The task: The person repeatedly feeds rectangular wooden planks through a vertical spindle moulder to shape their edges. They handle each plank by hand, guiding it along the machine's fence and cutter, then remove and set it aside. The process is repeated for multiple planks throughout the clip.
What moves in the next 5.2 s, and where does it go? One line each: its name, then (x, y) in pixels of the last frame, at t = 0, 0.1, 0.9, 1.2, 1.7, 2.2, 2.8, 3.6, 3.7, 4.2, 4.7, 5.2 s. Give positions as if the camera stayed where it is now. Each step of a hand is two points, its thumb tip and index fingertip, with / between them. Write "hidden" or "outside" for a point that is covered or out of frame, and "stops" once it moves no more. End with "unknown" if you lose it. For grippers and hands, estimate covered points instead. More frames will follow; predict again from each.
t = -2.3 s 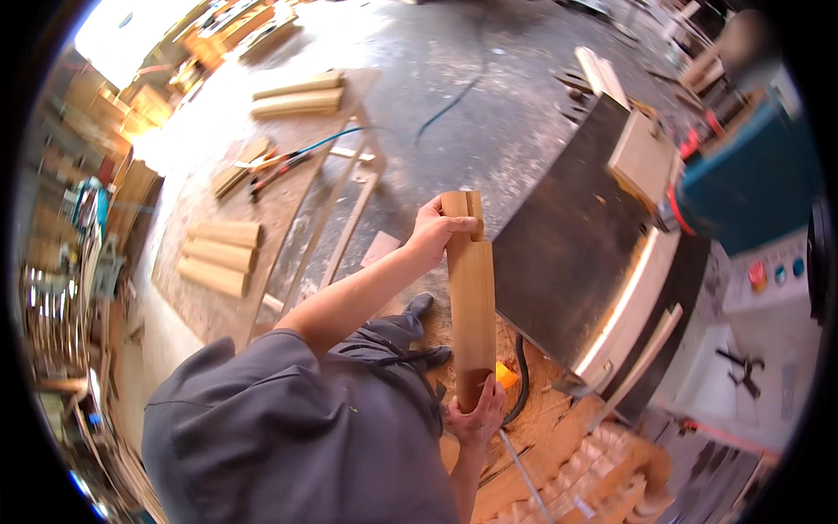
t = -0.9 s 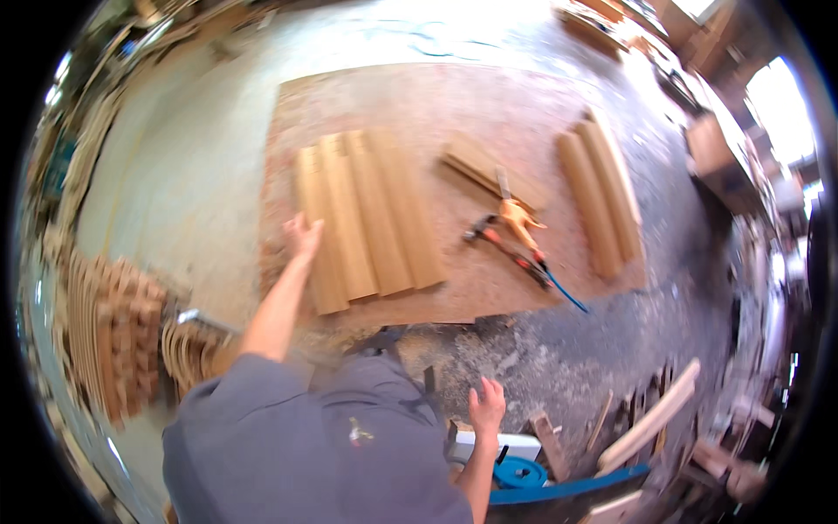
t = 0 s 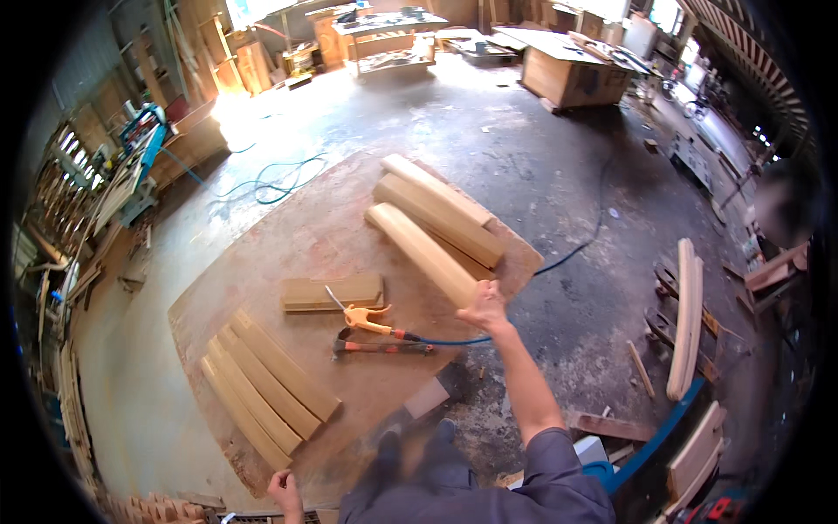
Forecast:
curved wooden plank: (424, 254) (411, 259) (399, 386) (442, 435) (491, 472) (526, 459) (553, 468) (560, 475) (563, 472) (567, 495) (551, 470) outside
orange air blow gun with blue hose: (363, 318) (363, 318) (363, 318) (363, 318) (363, 318) (367, 316) (642, 418) (591, 513) outside (503, 300) (339, 278) (385, 320)
left hand: (291, 474)/(290, 471) (300, 453)/(299, 450) (414, 408)/(426, 381) (454, 460)/(463, 450) (472, 450)/(479, 447) (373, 288)/(376, 293) (625, 406)/(624, 391) (579, 501)/(585, 493) (556, 511)/(561, 505) (490, 269)/(492, 279) (313, 262)/(296, 273) (505, 384)/(520, 374)
right hand: (457, 311)/(472, 292) (439, 321)/(445, 319) outside outside outside/(511, 507) outside/(507, 517) outside outside outside outside outside outside

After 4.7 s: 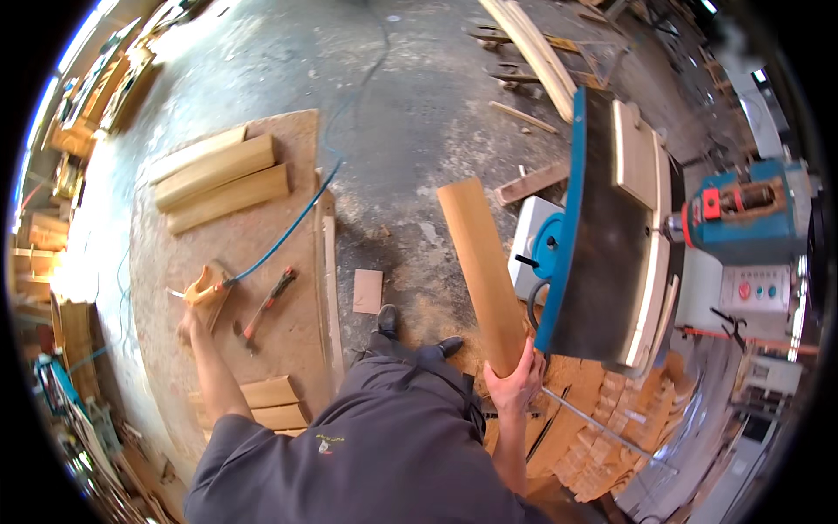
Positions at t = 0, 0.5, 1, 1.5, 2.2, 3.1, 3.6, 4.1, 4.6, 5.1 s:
curved wooden plank: (484, 276) (579, 300) (613, 261) (618, 255) (616, 269) (622, 272) (624, 273) (623, 275) stops
left hand: (182, 302)/(185, 323) (376, 237)/(377, 217) (580, 215)/(595, 204) (610, 205)/(626, 203) (613, 207)/(631, 209) (622, 212)/(639, 215) (623, 212)/(640, 215) (624, 213)/(641, 217) stops
right hand: (493, 362)/(532, 335) (549, 367)/(588, 356) (585, 313)/(608, 308) (597, 302)/(616, 306) (587, 330)/(604, 351) (591, 338)/(607, 359) (595, 337)/(610, 360) stops

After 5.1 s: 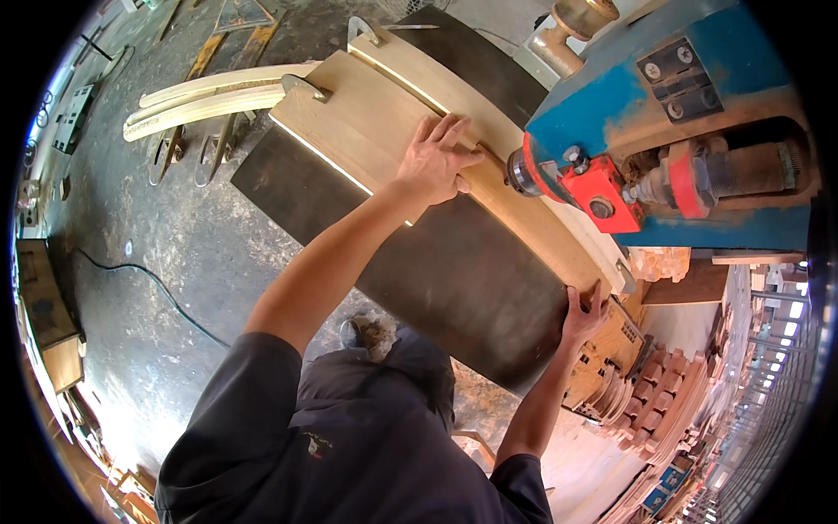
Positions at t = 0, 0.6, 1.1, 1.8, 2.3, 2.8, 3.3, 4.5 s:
curved wooden plank: (537, 224) (538, 224) (531, 219) (532, 220) (529, 223) (531, 229) (543, 241) (548, 246)
left hand: (463, 185)/(482, 157) (463, 181)/(483, 155) (463, 176)/(452, 124) (499, 220)/(480, 196) (508, 210)/(481, 198) (497, 201)/(466, 190) unknown
right hand: (570, 289)/(600, 281) (568, 287)/(599, 282) (567, 283)/(597, 278) (561, 275)/(591, 271) (562, 284)/(567, 262) (564, 291)/(563, 264) (578, 306)/(571, 277) (587, 305)/(579, 301)

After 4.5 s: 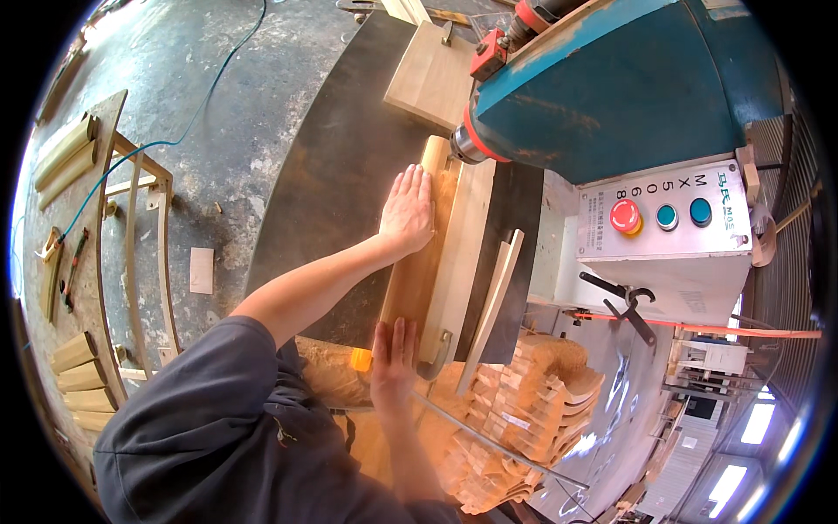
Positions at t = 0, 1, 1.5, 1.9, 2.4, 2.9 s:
curved wooden plank: (419, 249) (414, 268) (404, 310) (392, 392) (365, 428) (362, 316)
left hand: (429, 203)/(423, 172) (423, 225)/(417, 193) (404, 290)/(390, 248) (391, 432)/(420, 403) (359, 457)/(407, 440) (335, 339)/(345, 333)
right hand: (382, 348)/(382, 323) (375, 370)/(376, 350) (369, 401)/(385, 386) (332, 449)/(365, 434) (334, 406)/(379, 402) (346, 414)/(379, 390)

